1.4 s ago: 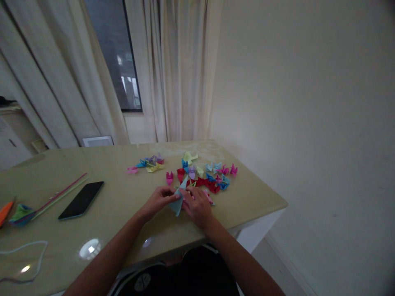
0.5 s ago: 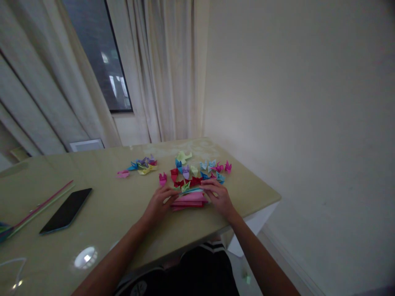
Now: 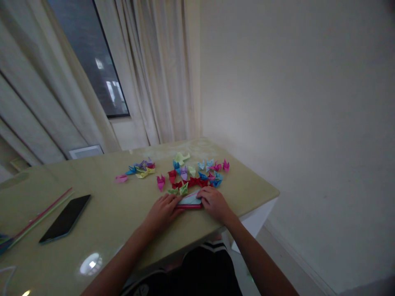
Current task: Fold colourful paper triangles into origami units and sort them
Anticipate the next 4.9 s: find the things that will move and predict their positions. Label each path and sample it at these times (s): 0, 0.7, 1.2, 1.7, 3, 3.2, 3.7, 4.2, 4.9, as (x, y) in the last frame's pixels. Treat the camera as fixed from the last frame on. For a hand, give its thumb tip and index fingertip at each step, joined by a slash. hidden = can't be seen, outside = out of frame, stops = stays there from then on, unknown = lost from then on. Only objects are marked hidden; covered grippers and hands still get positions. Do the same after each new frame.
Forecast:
stack of pink paper triangles: (189, 206) (181, 206) (178, 205) stops
yellow origami flower: hidden (141, 174) (143, 168) (148, 159) (158, 195) stops
yellow origami flower: (150, 171) (150, 171) (150, 171) (150, 171) (151, 166) (154, 162) (159, 166) (164, 162) (163, 200)
left hand: (183, 209)/(183, 199) (159, 180)/(160, 181) (143, 171)/(144, 174) (151, 162)/(150, 165) (153, 164)/(153, 166) (156, 159)/(156, 161) (155, 159)/(159, 162) (162, 166)/(163, 163) (154, 170)/(153, 173)
right hand: (202, 197)/(196, 199) (193, 204)/(192, 194) (191, 181)/(189, 178) (159, 162)/(158, 158) (166, 161)/(167, 162) (160, 161)/(160, 155) (166, 162)/(162, 160) (169, 159)/(166, 158) (163, 189)/(163, 189)

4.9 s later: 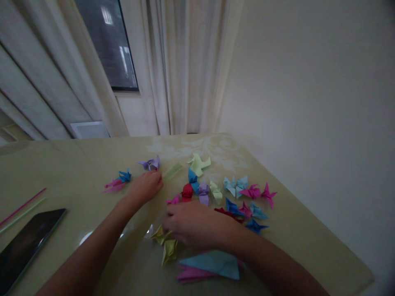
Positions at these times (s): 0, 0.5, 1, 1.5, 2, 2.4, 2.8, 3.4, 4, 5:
light green folded paper triangle: (172, 172) (197, 169) (214, 259) (219, 265) stops
magenta origami flower: (156, 178) (156, 178) (156, 178) (155, 176) (174, 179) (190, 193) (175, 210) (179, 210) stops
bright pink origami crane: (173, 201) (173, 201) (173, 201) (173, 201) (173, 201) (175, 205) (177, 187) stops
lavender origami crane: (155, 163) (155, 163) (155, 163) (155, 163) (155, 163) (155, 163) (155, 163) (181, 156) (213, 163) (215, 171)
lavender origami crane: (147, 164) (147, 164) (147, 164) (147, 164) (147, 164) (147, 164) (147, 164) (144, 166) (143, 166) (192, 171)
left hand: (160, 178)/(158, 182) (174, 179)/(171, 185) (193, 267)/(194, 265) (155, 176)/(152, 166) (170, 185)/(170, 186) (176, 203)/(175, 198) (170, 176)/(171, 175) (173, 163)/(176, 162) (146, 173)/(142, 164) (188, 172)/(187, 171)
right hand: (172, 229)/(171, 229) (204, 168)/(202, 152) (230, 275)/(222, 268) (220, 249)/(214, 240) (178, 179)/(174, 170) (192, 187)/(190, 190) (178, 204)/(176, 204) (188, 168)/(190, 159) (213, 162)/(211, 163) (190, 169)/(188, 161)

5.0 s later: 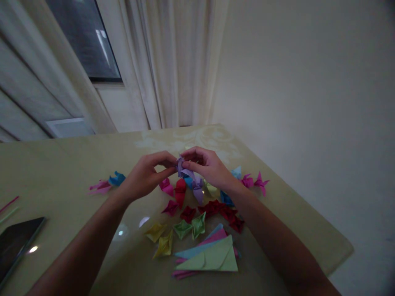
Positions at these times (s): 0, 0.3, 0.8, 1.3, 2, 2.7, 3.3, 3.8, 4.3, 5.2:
lavender origami crane: (183, 167) (205, 153) (223, 165) stops
blue origami crane: (117, 178) (123, 176) (131, 173) (182, 169) (182, 167) (187, 179) (190, 171) (197, 165) (198, 169) (198, 169)
light pink origami crane: (101, 187) (101, 187) (101, 187) (101, 187) (101, 187) (101, 187) (101, 187) (128, 175) (151, 164) (178, 165)
left hand: (179, 167)/(178, 167) (152, 169)/(152, 157) (133, 172)/(131, 175) (177, 170)/(179, 160) (178, 167)/(179, 165) (181, 177)/(186, 181) (180, 173)/(186, 162) (131, 178)/(128, 177) (153, 161)/(154, 163) (178, 169)/(179, 169)
right hand: (181, 164)/(179, 156) (207, 149)/(204, 148) (228, 156)/(223, 152) (179, 175)/(174, 164) (183, 173)/(180, 154) (186, 180)/(175, 157) (190, 172)/(186, 166) (203, 163)/(196, 165) (194, 160)/(190, 157) (179, 169)/(174, 165)

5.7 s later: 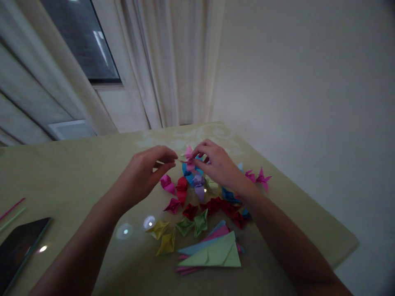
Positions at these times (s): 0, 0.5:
light pink origami crane: (189, 158) (240, 154)
right hand: (192, 158)/(190, 158) (241, 152)/(245, 149)

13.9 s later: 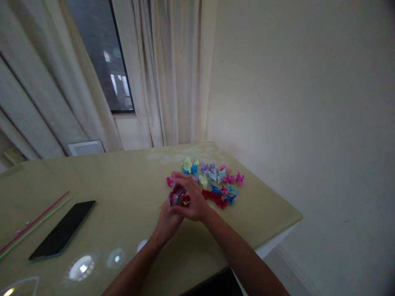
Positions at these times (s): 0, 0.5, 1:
left hand: (189, 201)/(187, 200) (180, 195)/(181, 206) unknown
right hand: (168, 213)/(171, 182) (181, 189)/(182, 192) (172, 200)/(176, 208)

